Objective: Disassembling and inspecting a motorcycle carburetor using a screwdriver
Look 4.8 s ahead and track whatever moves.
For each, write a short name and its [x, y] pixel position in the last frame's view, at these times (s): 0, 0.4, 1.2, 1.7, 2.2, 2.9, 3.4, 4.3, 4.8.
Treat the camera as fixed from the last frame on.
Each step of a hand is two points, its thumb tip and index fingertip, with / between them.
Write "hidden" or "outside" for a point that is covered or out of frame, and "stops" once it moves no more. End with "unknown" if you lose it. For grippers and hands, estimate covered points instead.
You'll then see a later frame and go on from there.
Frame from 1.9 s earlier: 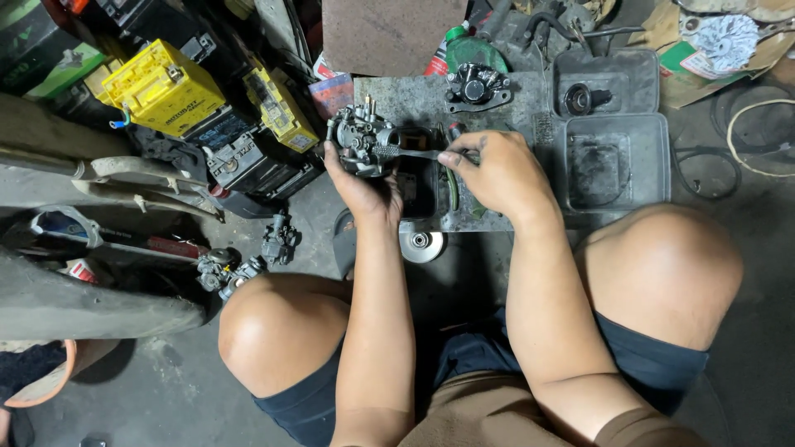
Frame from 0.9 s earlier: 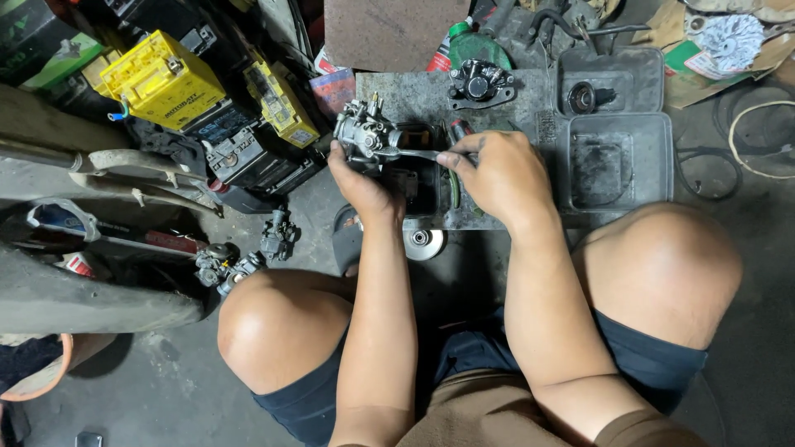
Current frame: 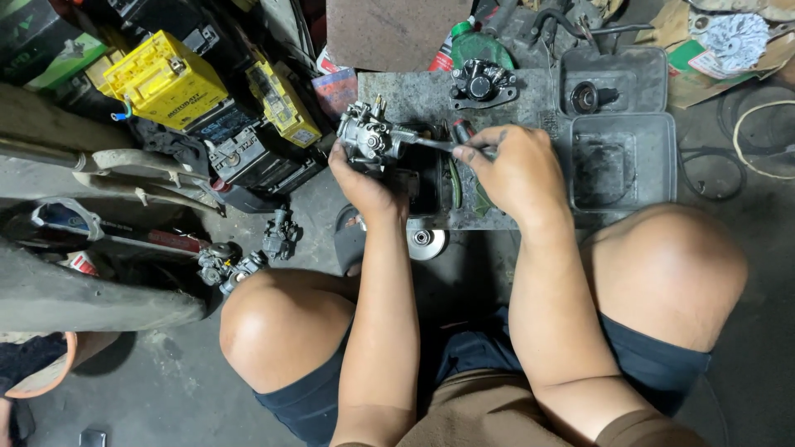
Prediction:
silver metal carburetor: [369, 135] [361, 136] [350, 138] [348, 138] [356, 138] stops
gray toothbrush with green grip: [443, 145] [433, 162] [422, 162] [432, 161] [433, 173] [430, 165] stops
left hand: [336, 134]/[346, 121] [324, 148]/[336, 135] [314, 151]/[337, 151] [307, 149]/[335, 129] [310, 145]/[349, 124] [313, 142]/[345, 127] [314, 139]/[346, 126] [319, 140]/[349, 124] [318, 141]/[352, 123]
right hand: [470, 152]/[467, 153] [464, 167]/[460, 168] [449, 163]/[444, 163] [460, 165]/[455, 161] [461, 174]/[459, 171] [456, 169]/[453, 167] [460, 169]/[454, 168] [450, 170]/[446, 167] [453, 166]/[448, 163]

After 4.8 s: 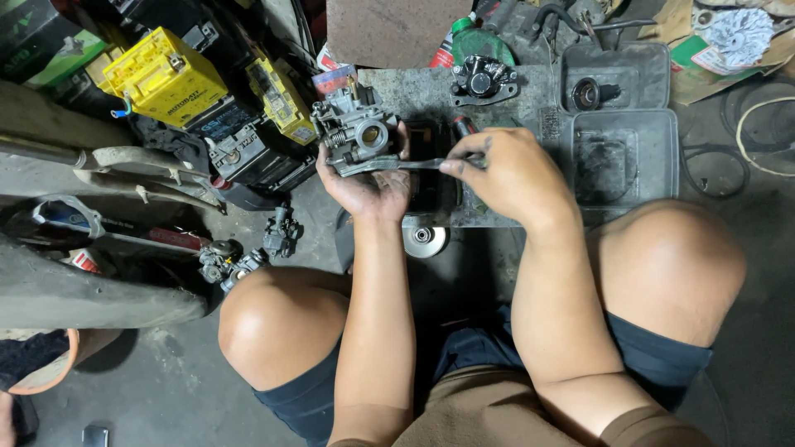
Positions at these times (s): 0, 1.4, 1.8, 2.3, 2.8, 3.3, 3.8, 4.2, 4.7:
silver metal carburetor: [355, 132] [405, 135] [410, 138] [374, 147] [346, 149] [360, 140] [358, 138] [345, 146] [370, 147]
gray toothbrush with green grip: [427, 164] [437, 78] [433, 82] [432, 84] [454, 159] [444, 163] [438, 163] [439, 126] [422, 152]
left hand: [318, 140]/[351, 122] [353, 128]/[390, 116] [365, 128]/[400, 119] [317, 135]/[369, 115] [289, 150]/[346, 119] [292, 138]/[345, 117] [300, 137]/[346, 120] [281, 149]/[333, 123] [311, 132]/[371, 124]
right hand: [452, 165]/[447, 162] [421, 149]/[444, 134] [426, 147]/[444, 121] [450, 122]/[450, 110] [479, 167]/[474, 159] [462, 173]/[458, 162] [457, 165]/[454, 164] [463, 128]/[464, 145] [430, 143]/[456, 157]

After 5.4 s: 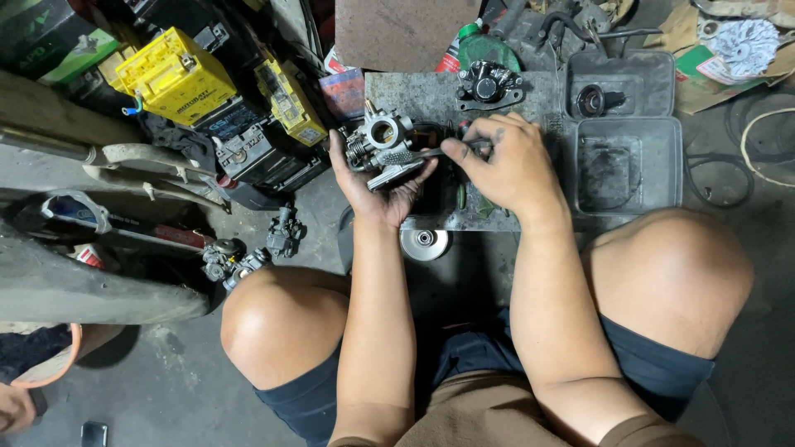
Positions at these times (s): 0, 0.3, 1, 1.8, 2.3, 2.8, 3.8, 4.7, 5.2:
silver metal carburetor: [381, 148] [380, 146] [391, 147] [405, 151] [395, 148] [381, 149] [405, 152] [413, 151] [409, 145]
gray toothbrush with green grip: [435, 151] [453, 135] [458, 130] [443, 136] [454, 129] [433, 152] [447, 144] [464, 142] [464, 139]
left hand: [326, 126]/[384, 123] [326, 129]/[382, 124] [332, 130]/[397, 129] [348, 126]/[399, 122] [334, 126]/[384, 119] [325, 138]/[372, 119] [346, 129]/[383, 116] [365, 140]/[394, 122] [362, 138]/[386, 119]
right hand: [440, 139]/[464, 148] [459, 127]/[481, 137] [466, 124]/[488, 135] [455, 128]/[478, 141] [465, 126]/[489, 138] [444, 144]/[468, 154] [458, 142]/[483, 142] [476, 143]/[500, 143] [475, 141]/[499, 141]

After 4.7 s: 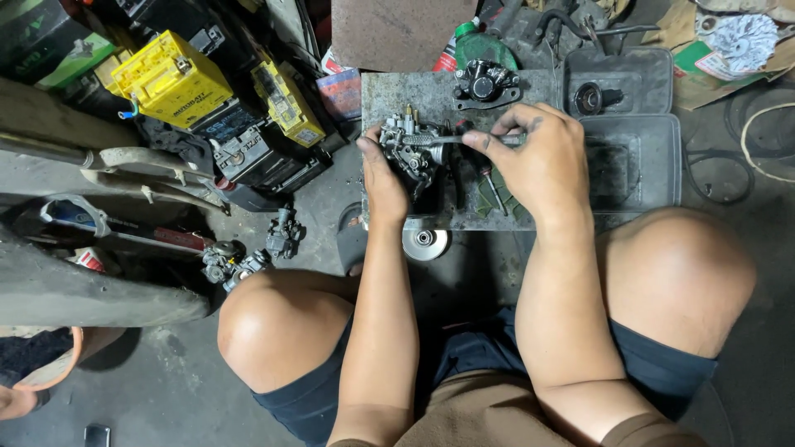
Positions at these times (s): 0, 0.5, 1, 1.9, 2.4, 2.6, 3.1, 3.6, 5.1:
silver metal carburetor: [409, 149] [405, 144] [403, 147] [406, 146] [397, 146] [395, 147] [391, 147] [398, 150] [384, 146]
left hand: [360, 139]/[389, 121] [357, 138]/[381, 118] [353, 138]/[378, 120] [352, 140]/[378, 120] [343, 142]/[378, 119] [339, 144]/[375, 121] [336, 146]/[373, 118] [342, 148]/[379, 119] [323, 154]/[362, 120]

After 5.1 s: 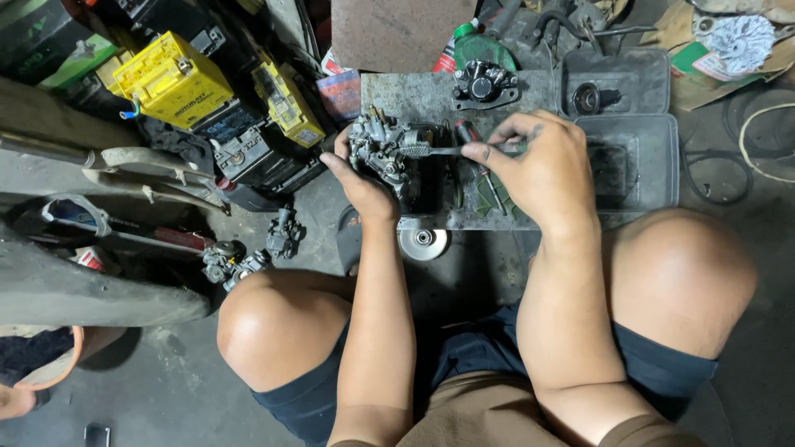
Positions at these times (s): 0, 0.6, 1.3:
left hand: [324, 157]/[363, 124] [322, 162]/[360, 125] [334, 155]/[380, 123]

